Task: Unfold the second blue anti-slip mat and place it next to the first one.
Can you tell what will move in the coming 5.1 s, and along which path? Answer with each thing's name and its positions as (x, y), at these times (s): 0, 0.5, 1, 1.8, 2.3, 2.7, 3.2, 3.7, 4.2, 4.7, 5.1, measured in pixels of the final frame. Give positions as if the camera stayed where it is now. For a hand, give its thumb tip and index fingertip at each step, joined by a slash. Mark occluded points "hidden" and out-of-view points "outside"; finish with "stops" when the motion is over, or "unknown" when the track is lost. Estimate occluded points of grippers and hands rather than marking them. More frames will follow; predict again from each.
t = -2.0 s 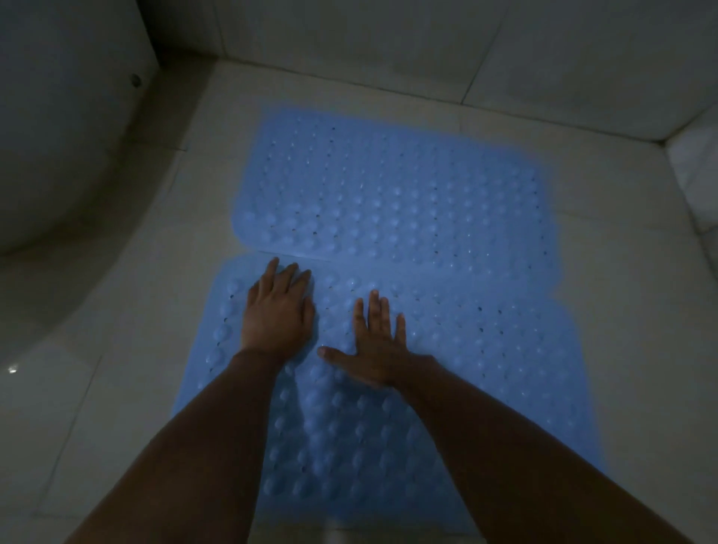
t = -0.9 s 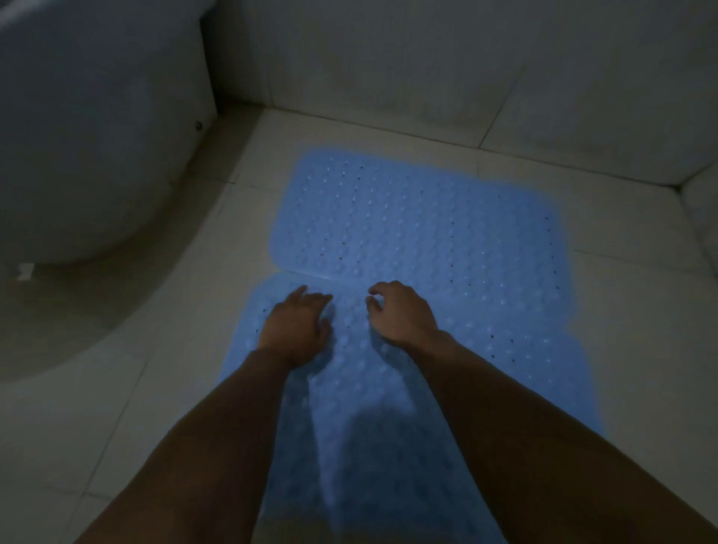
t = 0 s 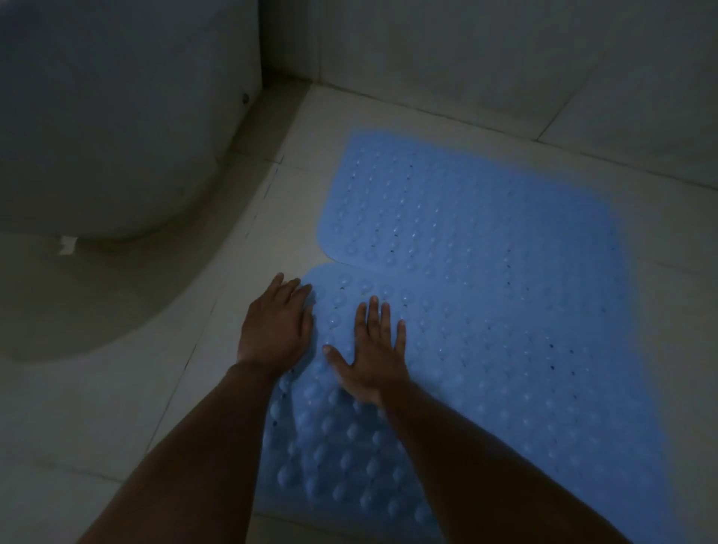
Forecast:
left hand: (308, 309)/(305, 290) (377, 342)/(354, 293) (373, 333)/(353, 295) (340, 338)/(330, 302) (364, 381)/(351, 329) (337, 343)/(338, 326) (317, 329)/(315, 307) (449, 402)/(441, 354) (454, 405)/(444, 355) (428, 360)/(423, 337) (415, 354)/(405, 335)
right hand: (327, 344)/(364, 303) (373, 287)/(372, 287) (386, 288)/(385, 291) (360, 307)/(365, 307) (391, 309)/(390, 310) (360, 366)/(373, 330) (332, 383)/(370, 336) (469, 313)/(466, 324) (480, 331)/(473, 331) (439, 388)/(463, 352) (433, 392)/(463, 351)

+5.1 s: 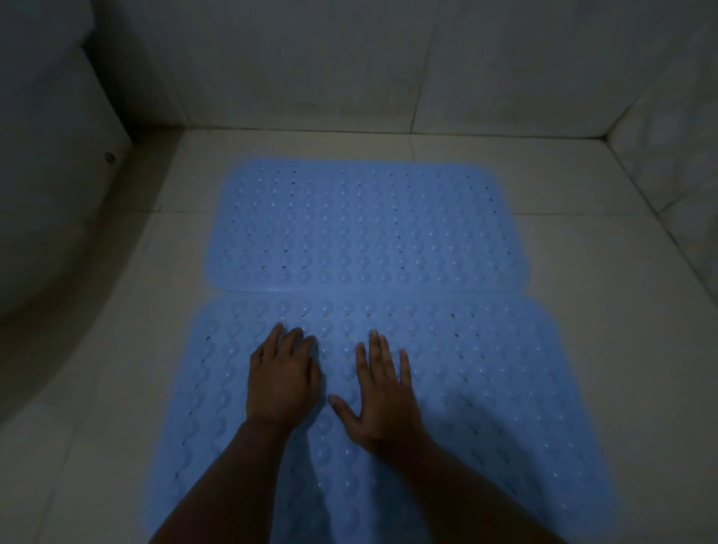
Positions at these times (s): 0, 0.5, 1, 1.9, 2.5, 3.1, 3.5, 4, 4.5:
left hand: (311, 364)/(305, 347) (369, 370)/(363, 348) (439, 399)/(416, 351) (407, 364)/(400, 339) (462, 384)/(455, 349) (515, 409)/(491, 369) (484, 378)/(483, 354) (478, 369)/(475, 346) (476, 373)/(474, 344)
right hand: (335, 396)/(362, 347) (409, 311)/(409, 307) (449, 310)/(447, 313) (417, 388)/(437, 345) (499, 313)/(493, 306) (522, 331)/(517, 330) (497, 395)/(509, 357) (495, 397)/(506, 353) (515, 425)/(542, 376)

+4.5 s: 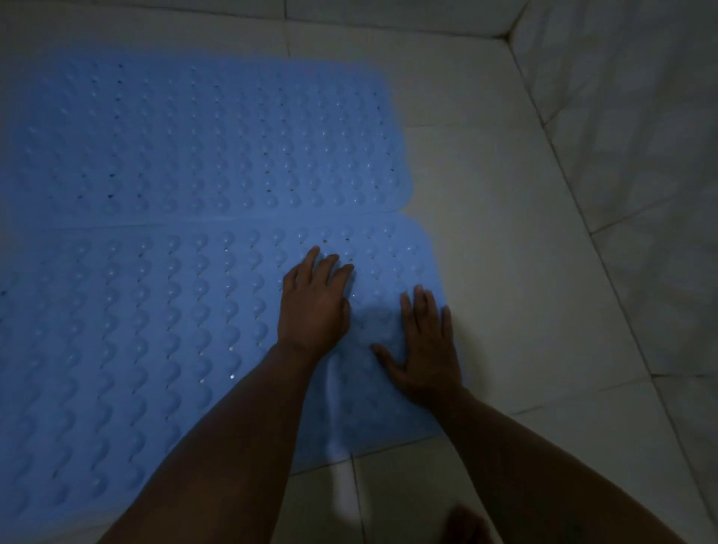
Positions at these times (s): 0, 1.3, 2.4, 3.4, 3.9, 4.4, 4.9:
left hand: (338, 301)/(342, 272) (426, 369)/(405, 315) (251, 336)/(247, 307) (319, 387)/(297, 328) (144, 373)/(144, 336) (116, 358)/(120, 325) (200, 401)/(178, 352)
right hand: (378, 346)/(409, 297) (412, 277)/(413, 282) (283, 350)/(314, 315) (292, 288)/(294, 278) (172, 400)/(198, 340) (152, 411)/(195, 336) (184, 326)/(191, 317)

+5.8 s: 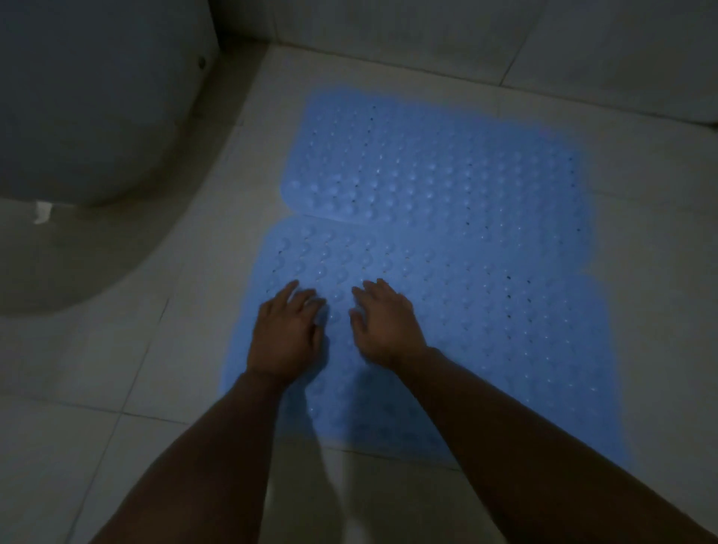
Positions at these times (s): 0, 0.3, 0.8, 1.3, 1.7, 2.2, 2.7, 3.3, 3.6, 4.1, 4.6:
left hand: (315, 325)/(318, 307) (284, 335)/(285, 310) (286, 329)/(288, 303) (343, 349)/(319, 301) (337, 331)/(320, 299) (312, 374)/(284, 316) (289, 343)/(284, 317) (275, 335)/(275, 312) (306, 334)/(307, 313) (406, 390)/(392, 339) (395, 358)/(390, 339)
right hand: (351, 311)/(354, 291) (295, 370)/(336, 319) (308, 349)/(332, 319) (361, 297)/(357, 292) (368, 292)/(364, 288) (344, 306)/(341, 300) (326, 339)/(327, 324) (288, 383)/(317, 336) (331, 333)/(328, 333) (434, 302)/(434, 322) (423, 369)/(431, 341)

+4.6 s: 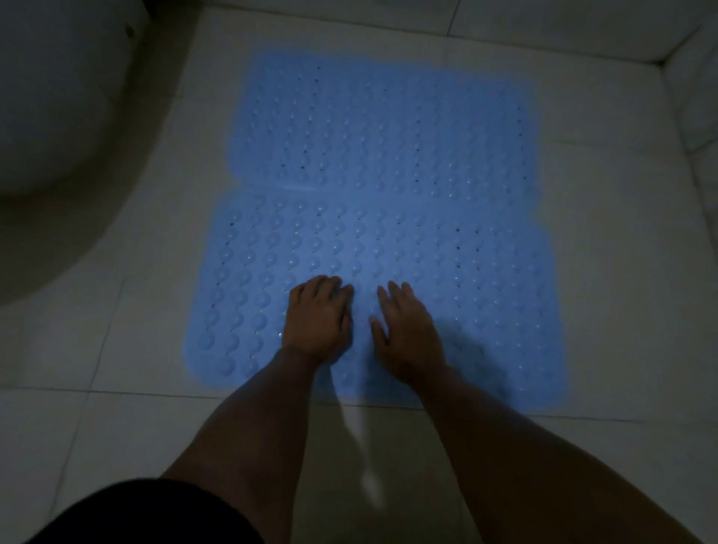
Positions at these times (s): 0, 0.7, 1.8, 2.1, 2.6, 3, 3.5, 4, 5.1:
left hand: (347, 311)/(345, 295) (340, 301)/(338, 277) (464, 347)/(458, 325) (453, 329)/(447, 305) (490, 327)/(485, 299) (564, 394)/(550, 340) (517, 322)/(516, 312) (393, 263)/(384, 252) unknown
right hand: (374, 318)/(383, 293) (373, 311)/(375, 303) (483, 330)/(489, 306) (458, 351)/(482, 317) (533, 285)/(522, 280) (569, 289)/(556, 286) (537, 239)/(529, 239) (449, 216)/(447, 220) unknown

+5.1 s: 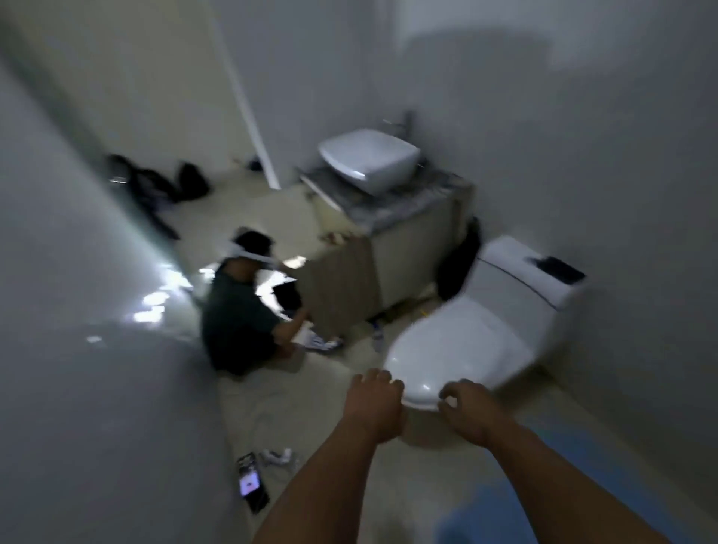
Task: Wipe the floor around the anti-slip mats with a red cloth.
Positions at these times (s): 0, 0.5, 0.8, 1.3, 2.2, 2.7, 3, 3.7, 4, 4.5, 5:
red cloth with black edging: hidden hidden hidden hidden (545, 386) (616, 423) (575, 399) (569, 375) (563, 355) (535, 306) (550, 304)
left hand: (404, 405)/(397, 388) outside unknown
right hand: (438, 405)/(441, 401) outside unknown

